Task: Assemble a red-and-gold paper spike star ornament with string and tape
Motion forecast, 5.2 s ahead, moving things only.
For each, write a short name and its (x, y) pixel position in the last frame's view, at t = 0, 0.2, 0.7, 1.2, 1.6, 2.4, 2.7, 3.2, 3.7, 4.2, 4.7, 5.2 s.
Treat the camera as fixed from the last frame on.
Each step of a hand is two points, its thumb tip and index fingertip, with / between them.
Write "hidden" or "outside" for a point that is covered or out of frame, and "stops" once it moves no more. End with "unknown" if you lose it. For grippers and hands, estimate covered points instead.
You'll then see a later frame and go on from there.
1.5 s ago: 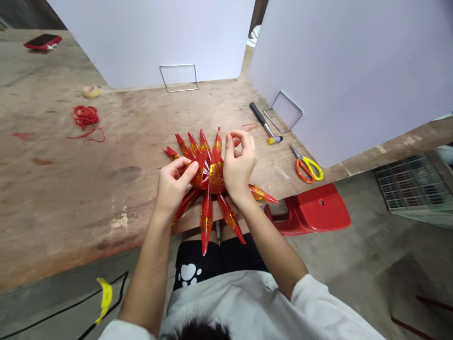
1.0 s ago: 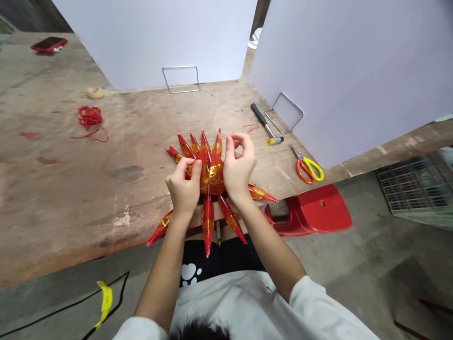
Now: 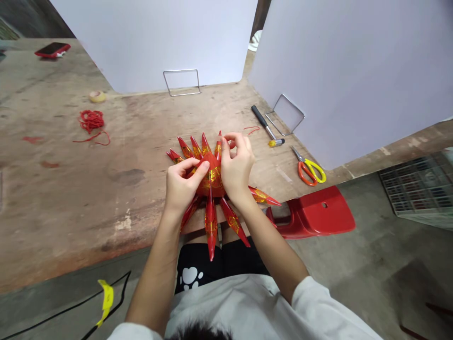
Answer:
left hand: (210, 164)/(207, 169) (210, 162)/(208, 163) (212, 161)/(210, 160) (212, 162)/(210, 162) (212, 161)/(209, 161) (212, 159)/(209, 161) (211, 160)/(209, 161) (212, 162)/(210, 163) (214, 164)/(211, 166) (214, 176)/(213, 174) (205, 166)/(205, 166) (192, 220)/(198, 209)
right hand: (223, 139)/(221, 142) (224, 139)/(221, 142) (225, 139)/(222, 141) (229, 139)/(227, 142) (218, 168)/(218, 172) (212, 169)/(215, 174) (212, 169)/(214, 174) (212, 170)/(219, 176) (210, 170)/(218, 171) (210, 166)/(215, 173) (225, 147)/(222, 159) (251, 196)/(241, 185)

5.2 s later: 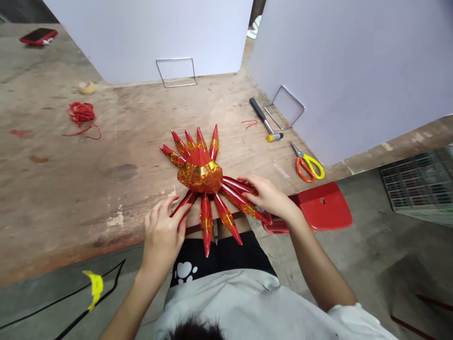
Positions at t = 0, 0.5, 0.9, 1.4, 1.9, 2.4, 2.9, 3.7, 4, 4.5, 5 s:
red-and-gold paper star ornament: (203, 183) (192, 188) (188, 188) (183, 191) (173, 191) (174, 192) (175, 193) (175, 193) (176, 193) (174, 195) (173, 195)
left hand: (184, 217)/(191, 206) (184, 225)/(179, 211) (153, 209)/(154, 197) (183, 248)/(189, 230) (136, 244)/(152, 227) (153, 280)/(161, 260) (184, 252)/(187, 241) (180, 250)/(191, 239) (177, 253)/(187, 239) (182, 230)/(181, 216) (177, 222)/(177, 213)
right hand: (245, 193)/(235, 181) (225, 219)/(218, 202) (227, 216)/(221, 200) (220, 225)/(215, 208) (200, 240)/(194, 225) (181, 257)/(168, 256) (198, 249)/(189, 249) (207, 240)/(193, 242) (205, 241)/(192, 242) (197, 228)/(185, 228) (195, 216)/(185, 201)

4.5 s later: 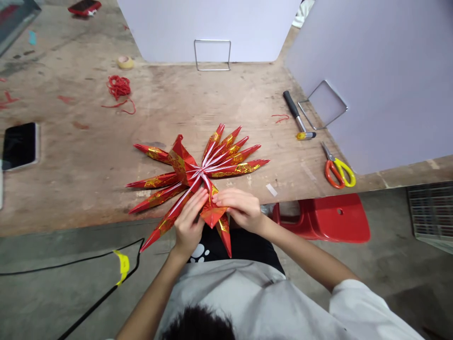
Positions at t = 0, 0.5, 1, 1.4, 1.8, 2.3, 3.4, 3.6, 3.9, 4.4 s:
left hand: (207, 210)/(210, 197) (203, 202)/(206, 192) (199, 203)/(207, 192) (197, 195)/(201, 193) (194, 192)/(197, 194) (193, 197)/(197, 198) (187, 186)/(185, 191) (189, 195)/(184, 192) (297, 241)/(305, 239) (298, 209)/(293, 207)
right hand: (226, 209)/(215, 208) (222, 199)/(218, 182) (222, 198)/(212, 200) (216, 185)/(211, 187) (216, 184)/(212, 185) (216, 189)/(210, 189) (311, 176)/(300, 174) (361, 180)/(354, 176) (338, 175)/(340, 175) (343, 174)/(341, 172)

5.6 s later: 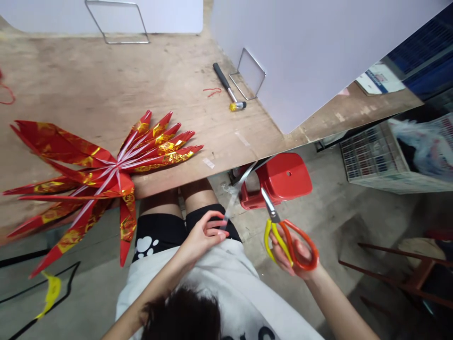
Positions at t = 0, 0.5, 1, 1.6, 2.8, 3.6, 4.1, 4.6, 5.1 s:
orange-and-yellow scissors: (283, 234) (275, 264) (267, 264) (266, 262) (261, 129) stops
long clear tape strip: (235, 195) (238, 197) (238, 200) (243, 187) (243, 187) (240, 172) hidden hidden hidden
small clear tape piece: hidden hidden hidden (231, 234) (211, 252) (211, 255) (205, 229) (192, 231) (137, 185)
left hand: (230, 235)/(223, 221) (232, 256)/(236, 224) (232, 256)/(239, 223) (233, 261)/(241, 226) (204, 276)/(213, 240) (216, 261)/(217, 231) (213, 233)/(205, 207) (194, 239)/(190, 204) outside
right hand: (297, 242)/(276, 244) (297, 277)/(276, 281) (281, 274)/(270, 283) (268, 273)/(271, 277) (266, 132)/(269, 132) (251, 159)/(250, 161) (268, 166)/(268, 160) (192, 240)/(191, 241) (125, 220)/(143, 181)

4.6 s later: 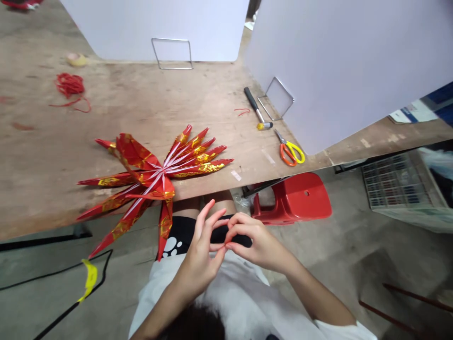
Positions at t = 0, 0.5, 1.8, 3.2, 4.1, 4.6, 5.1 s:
red-and-gold paper star ornament: (159, 176) (159, 176) (174, 179) stops
small clear tape piece: (226, 236) (202, 190) (181, 138) (182, 135) (168, 140) (169, 141) (178, 140)
left hand: (229, 244)/(227, 211) (97, 211)/(95, 199) (154, 151)/(159, 155) (161, 147)/(161, 156) (162, 147)/(163, 154) (164, 148)/(163, 155) (166, 145)/(161, 153)
right hand: (226, 244)/(225, 246) (190, 218)/(207, 187) (162, 153)/(186, 135) (164, 152)/(186, 130) (150, 165)/(170, 133) (149, 163)/(171, 134) (172, 155)/(186, 136)

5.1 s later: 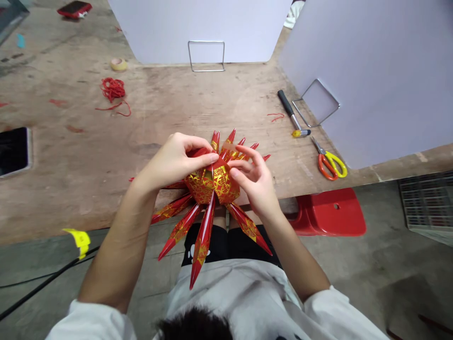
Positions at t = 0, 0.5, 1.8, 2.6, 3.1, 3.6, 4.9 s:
red-and-gold paper star ornament: (212, 186) (216, 179) (221, 180) stops
small clear tape piece: (232, 153) (237, 160) (244, 151) (245, 145) (245, 144) (247, 144) (243, 141)
left hand: (220, 158)/(212, 166) (216, 145)/(214, 153) (227, 147)/(222, 155) (221, 134)/(206, 157) (220, 136)/(217, 154) (205, 174)/(203, 172) (226, 162)/(216, 166)
right hand: (228, 171)/(236, 148) (227, 205)/(240, 158) (236, 175)/(248, 147) (236, 165)/(249, 146) (237, 166)/(250, 146) (238, 166)/(250, 145) (234, 170)/(246, 141)

